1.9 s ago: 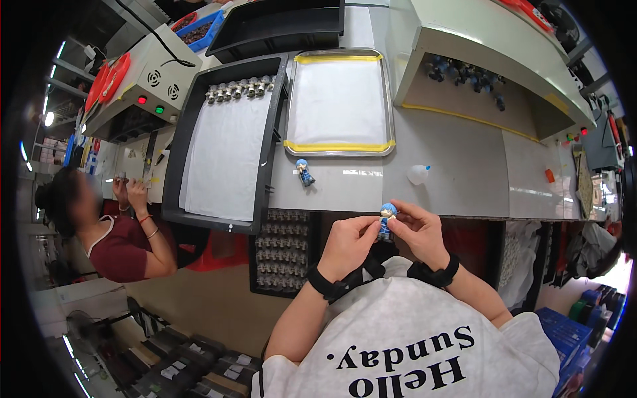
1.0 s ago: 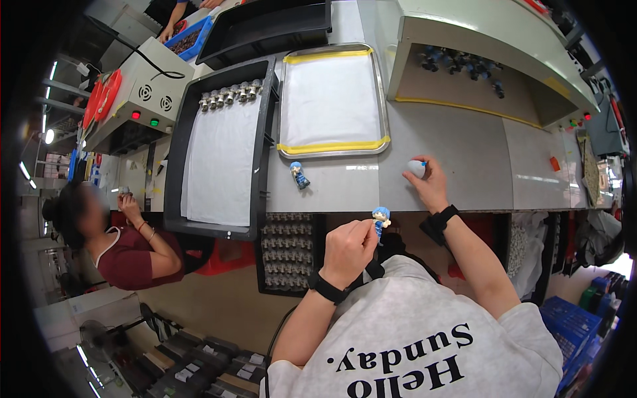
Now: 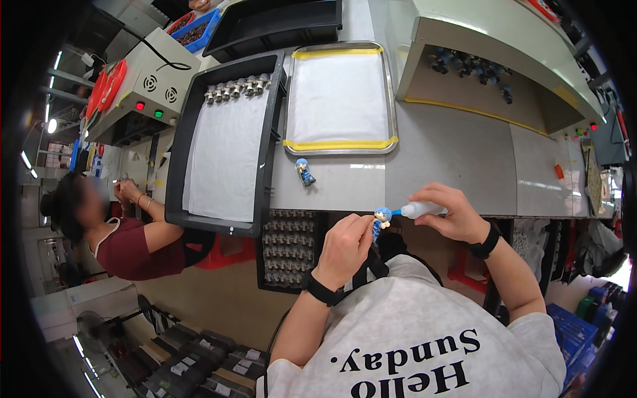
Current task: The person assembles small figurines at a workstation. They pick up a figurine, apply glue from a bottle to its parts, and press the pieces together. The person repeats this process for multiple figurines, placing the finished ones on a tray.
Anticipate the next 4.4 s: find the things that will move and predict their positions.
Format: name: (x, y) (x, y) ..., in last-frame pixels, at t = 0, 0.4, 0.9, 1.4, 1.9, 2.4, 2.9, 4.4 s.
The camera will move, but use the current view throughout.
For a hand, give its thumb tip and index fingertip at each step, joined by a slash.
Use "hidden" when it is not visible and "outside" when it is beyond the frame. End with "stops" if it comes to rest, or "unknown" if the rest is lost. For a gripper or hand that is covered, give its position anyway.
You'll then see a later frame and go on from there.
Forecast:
white glue bottle with blue nozzle: (419, 209) (417, 212) (415, 211) (415, 210) (416, 215) (417, 214) (447, 155) (450, 154)
blue-haired figurine: (380, 222) (380, 223) (380, 221) (380, 219) (382, 221) (383, 221) (382, 216) (394, 222)
left hand: (371, 226)/(372, 218) (371, 227)/(374, 220) (373, 227)/(372, 223) (372, 224)/(373, 219) (374, 226)/(375, 221) (374, 226)/(375, 221) (371, 222)/(374, 215) (387, 229)/(389, 218)
right hand: (419, 222)/(413, 201) (420, 224)/(412, 203) (422, 221)/(413, 202) (424, 220)/(416, 202) (429, 223)/(422, 209) (429, 222)/(420, 207) (441, 163)/(445, 148) (399, 231)/(403, 221)

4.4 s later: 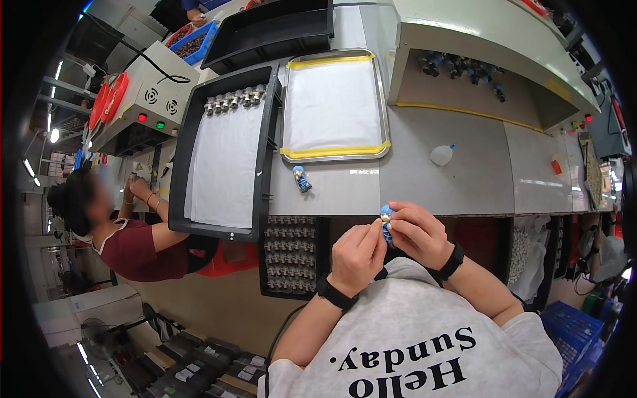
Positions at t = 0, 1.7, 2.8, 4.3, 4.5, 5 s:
blue-haired figurine: (386, 224) (391, 228) (390, 228) (352, 187) (344, 180) (335, 189)
blue-haired figurine: (302, 179) (302, 179) (302, 179) (300, 181) (307, 183) (314, 187)
left hand: (380, 231)/(382, 220) (400, 247)/(392, 222) (398, 248)/(391, 225) (326, 197)/(311, 182) (314, 189)/(298, 174) (311, 196)/(297, 181)
right hand: (392, 233)/(394, 222) (399, 229)/(399, 222) (398, 230)/(399, 223) (348, 194)/(354, 183) (339, 186)/(346, 175) (339, 204)/(344, 189)

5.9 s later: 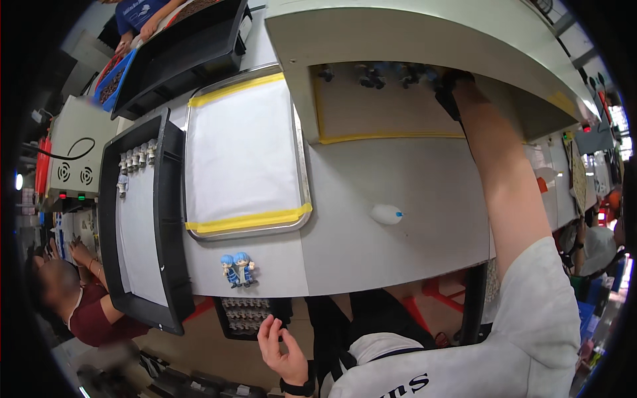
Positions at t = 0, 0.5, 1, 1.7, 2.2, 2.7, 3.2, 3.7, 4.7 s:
white glue bottle with blue nozzle: (386, 214) (386, 214) (386, 214) (386, 214) (386, 214) (386, 214) (388, 202) (377, 263) (346, 332)
blue-haired figurine: hidden hidden (375, 293) (315, 315) (321, 317) (322, 316) (318, 327) (321, 329) (305, 321)
left hand: (283, 332)/(277, 320) (294, 322)/(292, 308) (366, 330)/(365, 303) (305, 324)/(306, 304) (308, 326)/(314, 314) (307, 325)/(310, 318) (304, 330)/(308, 324) (307, 332)/(311, 323) (294, 325)/(295, 320)
right hand: (427, 43)/(432, 38) (479, 81)/(475, 73) (399, 300)/(394, 285) (318, 330)/(324, 299) (323, 324)/(329, 297) (342, 303)/(351, 282) (381, 209)/(396, 189) (376, 270)/(376, 243) (361, 330)/(353, 311)

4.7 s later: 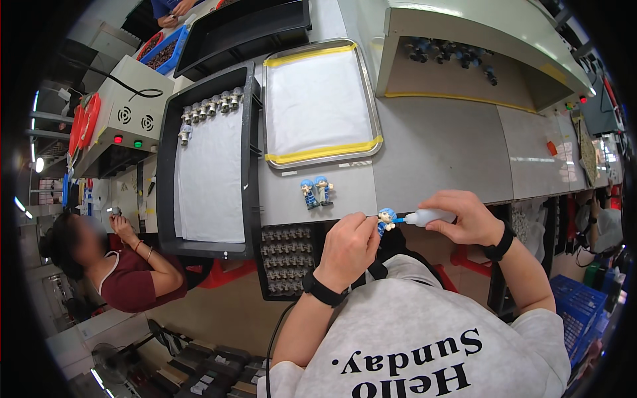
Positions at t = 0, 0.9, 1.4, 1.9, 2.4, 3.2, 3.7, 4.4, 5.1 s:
white glue bottle with blue nozzle: (425, 217) (427, 220) (426, 221) (423, 224) (432, 197) (429, 155) stops
blue-haired figurine: (385, 222) (386, 220) (387, 219) (386, 218) (381, 214) (378, 211) (389, 217) (397, 223) (404, 231)
left hand: (375, 227)/(377, 221) (377, 228)/(379, 220) (378, 228)/(380, 220) (378, 228)/(377, 223) (372, 221)/(374, 213) (369, 221)/(370, 212) (381, 226)/(382, 216) (389, 231)/(392, 220) (393, 240)/(401, 228)
right hand: (431, 228)/(424, 209) (435, 230)/(429, 212) (437, 230)/(432, 215) (433, 234)/(431, 221) (433, 207)/(426, 185) (431, 187)/(445, 164) (398, 225)/(401, 218) (401, 230)/(406, 223) (407, 236)/(412, 229)

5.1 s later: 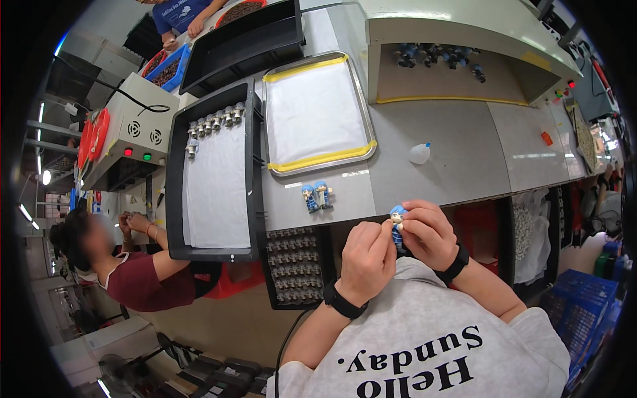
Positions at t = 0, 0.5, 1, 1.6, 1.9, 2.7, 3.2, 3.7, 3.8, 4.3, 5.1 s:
blue-haired figurine: (397, 225) (399, 224) (398, 228) (402, 228) (406, 229) (405, 231) (390, 221) (375, 219) (356, 215) (297, 202) (297, 202)
left hand: (388, 234)/(394, 221) (389, 235)/(395, 222) (392, 238)/(394, 222) (389, 237)/(393, 223) (391, 238)/(396, 225) (394, 243)/(400, 226) (386, 231)/(385, 217) (378, 230)/(372, 214) (359, 224)/(349, 208) (300, 210)/(291, 199) (286, 228)/(274, 213)

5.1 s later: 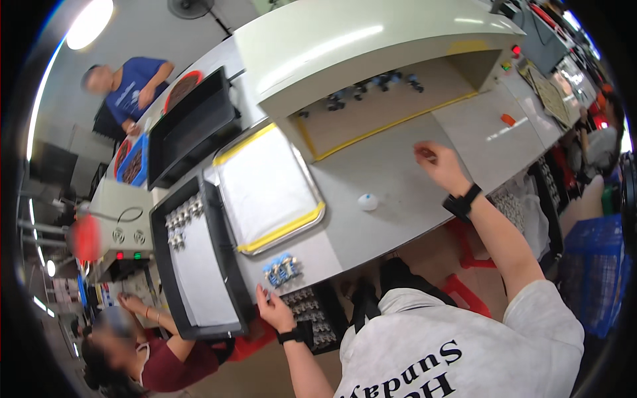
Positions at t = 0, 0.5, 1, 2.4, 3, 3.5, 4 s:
left hand: (271, 295)/(258, 284) (309, 312)/(298, 300) (334, 319)/(325, 307) (347, 289)/(350, 274) (353, 291)/(353, 278) (352, 283)/(357, 276) (345, 284)/(345, 278)
right hand: (420, 156)/(416, 146) (376, 67)/(375, 60) (366, 54)/(366, 47) (360, 297)/(359, 280) (360, 289)/(353, 275) (361, 284)/(357, 274) (375, 271)/(370, 251)

